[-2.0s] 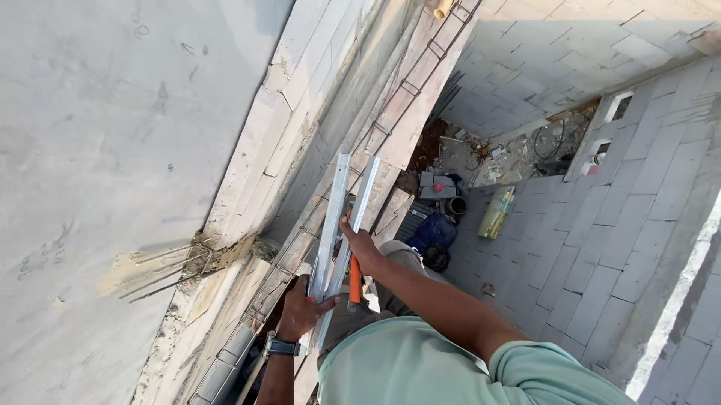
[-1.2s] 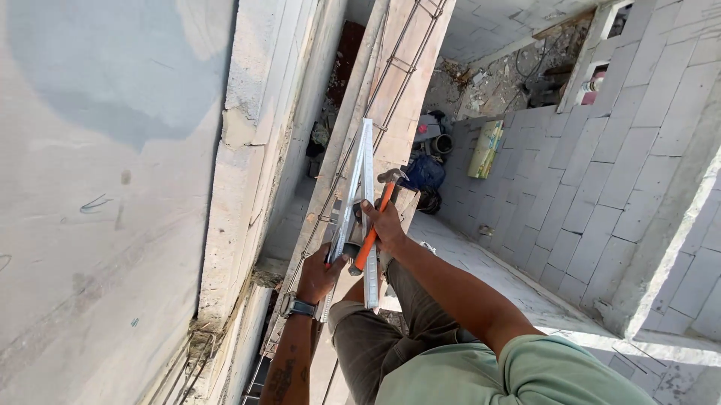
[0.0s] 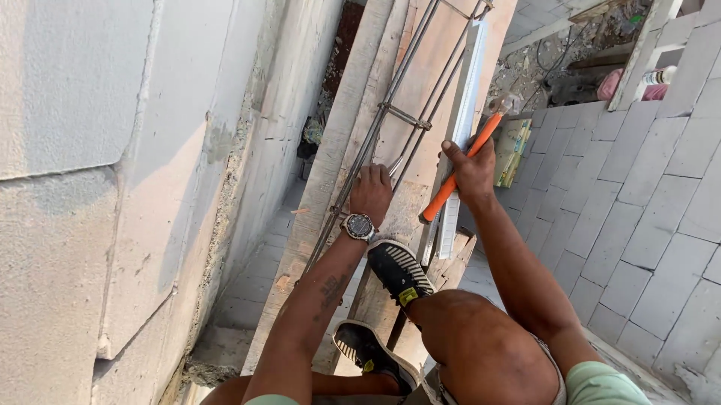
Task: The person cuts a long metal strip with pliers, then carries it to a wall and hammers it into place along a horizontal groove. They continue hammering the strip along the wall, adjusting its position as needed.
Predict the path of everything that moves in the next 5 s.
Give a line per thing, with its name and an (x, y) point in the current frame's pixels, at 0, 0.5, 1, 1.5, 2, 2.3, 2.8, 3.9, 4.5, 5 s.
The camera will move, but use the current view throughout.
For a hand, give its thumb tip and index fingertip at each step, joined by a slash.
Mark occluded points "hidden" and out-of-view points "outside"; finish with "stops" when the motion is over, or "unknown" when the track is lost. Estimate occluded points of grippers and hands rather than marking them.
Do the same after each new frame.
claw hammer with orange handle: (465, 161) (465, 164) (442, 184) (447, 170) (463, 176) (466, 180) (446, 177) (487, 192) (488, 164) outside
silver metal strip: (464, 135) (469, 144) (449, 160) (446, 146) (466, 145) (472, 145) (443, 112) hidden hidden hidden
silver metal strip: (454, 129) (461, 142) (440, 150) (431, 136) stops
left hand: (381, 179)/(378, 167) (381, 191)/(380, 178) (395, 199)/(395, 189) (418, 225)/(415, 199) (434, 232)/(416, 198) (440, 228)/(423, 199) (390, 233)/(369, 188) unknown
right hand: (447, 141)/(466, 140) (453, 144)/(478, 148) (434, 165)/(449, 168) (426, 161)/(444, 161) (458, 155)/(463, 160) (468, 156)/(465, 160) (441, 166)/(430, 160) (479, 201)/(487, 178) (493, 194)/(488, 173) outside

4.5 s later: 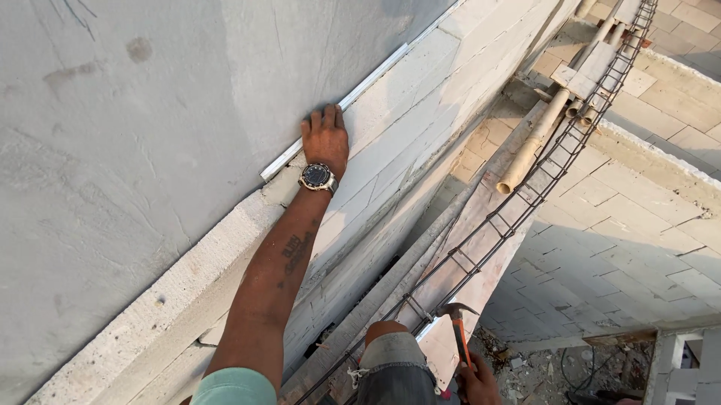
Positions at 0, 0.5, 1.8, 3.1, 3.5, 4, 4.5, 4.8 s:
claw hammer with orange handle: (462, 343) (440, 185) (445, 74) (414, 93) (404, 103) (363, 153) (343, 171) (349, 164)
silver metal strip: (340, 107) (341, 110) (350, 107) (346, 108) (333, 119) stops
left hand: (337, 128)/(336, 108) (334, 129)/(336, 110) (332, 134)/(333, 116) (334, 133)/(331, 115) (327, 157)/(320, 130) (316, 203)/(277, 170) stops
right hand: (462, 363)/(462, 353) (443, 206)/(451, 177) (446, 86)/(452, 65) (413, 121)/(419, 90) (407, 117)/(412, 87) (367, 183)/(376, 149) (350, 199)/(352, 165) (355, 200)/(358, 167)

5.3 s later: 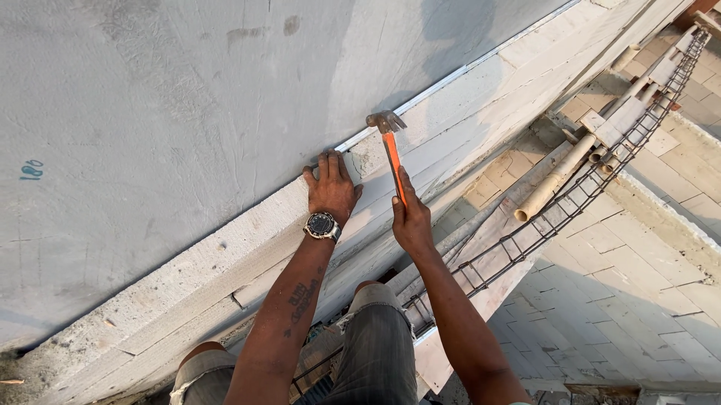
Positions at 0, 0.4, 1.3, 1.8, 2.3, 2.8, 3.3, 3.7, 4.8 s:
claw hammer with orange handle: (397, 169) (388, 178) (444, 119) (471, 165) (422, 193) (416, 193) (415, 229) (399, 222) (401, 223)
left hand: (361, 188)/(336, 150) (361, 189)/(334, 153) (367, 181)/(340, 147) (376, 175)/(341, 148) (374, 172)/(340, 146) (371, 180)/(338, 146) (331, 160)/(322, 150) (323, 160)/(316, 154) (324, 157)/(324, 153)
right hand: (393, 195)/(400, 166) (387, 203)/(393, 173) (434, 142)/(451, 116) (451, 178)/(474, 164) (413, 203)/(430, 188) (408, 209)/(426, 191) (407, 245)/(423, 223) (393, 242)/(407, 217) (397, 242)/(408, 216)

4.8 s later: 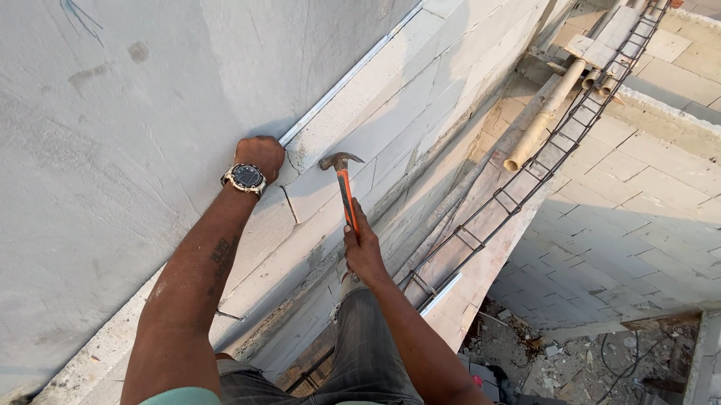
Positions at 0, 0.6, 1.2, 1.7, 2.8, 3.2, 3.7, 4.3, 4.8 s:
claw hammer with orange handle: (348, 208) (349, 206) (345, 174) (302, 156) (315, 153) (313, 157) (321, 148) (325, 178) (370, 133)
silver metal strip: (332, 92) (333, 92) (320, 101) stops
left hand: (268, 161)/(267, 157) (273, 160)/(272, 159) (313, 197)/(304, 179) (321, 181)/(323, 159) (323, 178)/(326, 156) (325, 171)/(323, 151) (324, 174)/(325, 148) (321, 167)/(319, 142) (320, 158)/(298, 135)
right hand: (347, 228)/(355, 199) (343, 227)/(355, 199) (350, 196)/(354, 180) (319, 152)/(315, 147) (330, 147)/(320, 141) (327, 149)/(319, 142) (336, 144)/(331, 139) (316, 201)/(313, 195) (366, 152)/(374, 143)

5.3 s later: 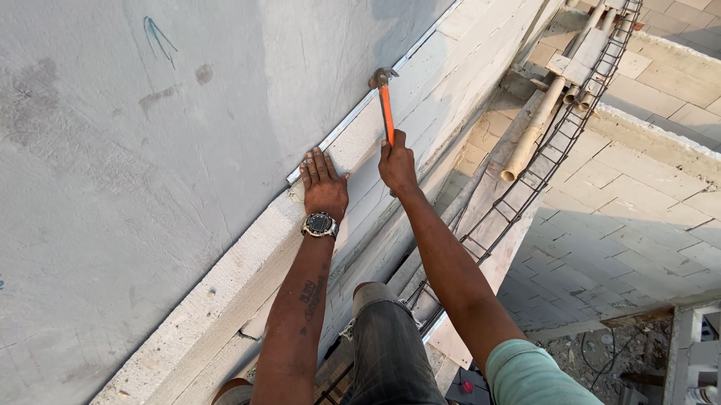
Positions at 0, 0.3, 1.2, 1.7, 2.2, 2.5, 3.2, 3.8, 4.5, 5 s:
claw hammer with orange handle: (389, 124) (378, 138) (345, 180) (369, 196) (377, 216) (370, 218) (386, 255) (345, 204) (356, 186) (392, 228)
left hand: (346, 172)/(323, 151) (348, 173)/(325, 150) (335, 196)/(308, 165) (336, 189)/(309, 164) (333, 184)/(311, 164) (332, 186)/(310, 164) (300, 175)/(284, 174) (300, 171)/(285, 174) (289, 166)/(285, 170) (321, 177)/(292, 170)
right hand: (385, 140)/(391, 133) (377, 159)/(383, 151) (351, 203)/(356, 190) (368, 212)/(364, 206) (376, 219)/(368, 229) (370, 220)/(365, 231) (385, 263)/(383, 269) (343, 208)/(343, 217) (353, 185)/(354, 194) (390, 229)/(384, 239)

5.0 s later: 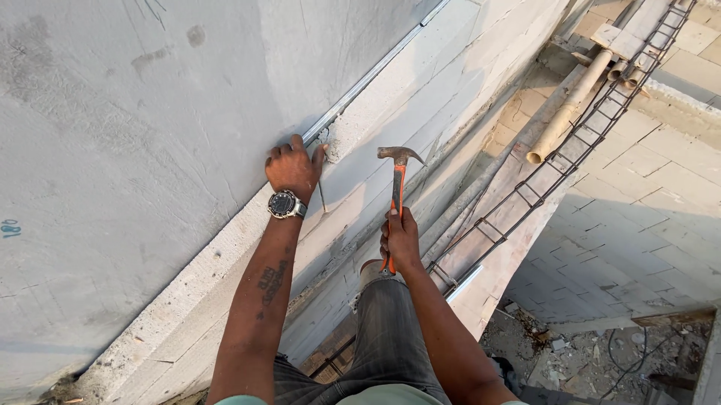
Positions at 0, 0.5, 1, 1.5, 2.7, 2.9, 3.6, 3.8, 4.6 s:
claw hammer with orange handle: (395, 206) (376, 198) (384, 188) (410, 95) (470, 343) (457, 308) hidden hidden (176, 272)
silver metal strip: (358, 88) (365, 83) (362, 81) (318, 122) stops
silver metal strip: (464, 285) (464, 285) (464, 285) (464, 285) (464, 285) (464, 285) hidden hidden (179, 264)
left hand: (326, 152)/(299, 144) (338, 163)/(325, 143) (339, 162)/(325, 143) (341, 159)/(324, 138) (312, 187)/(304, 166) (316, 170)/(295, 151) (299, 177)/(277, 169) (265, 239)/(230, 233) (149, 307)/(138, 301)
right hand: (393, 207)/(387, 217) (370, 197)/(367, 210) (381, 189)/(376, 198) (411, 116)/(424, 118) (454, 336)/(461, 347) (433, 301)/(440, 313) (447, 275)/(455, 274) (445, 257)/(452, 256) (200, 259)/(177, 262)

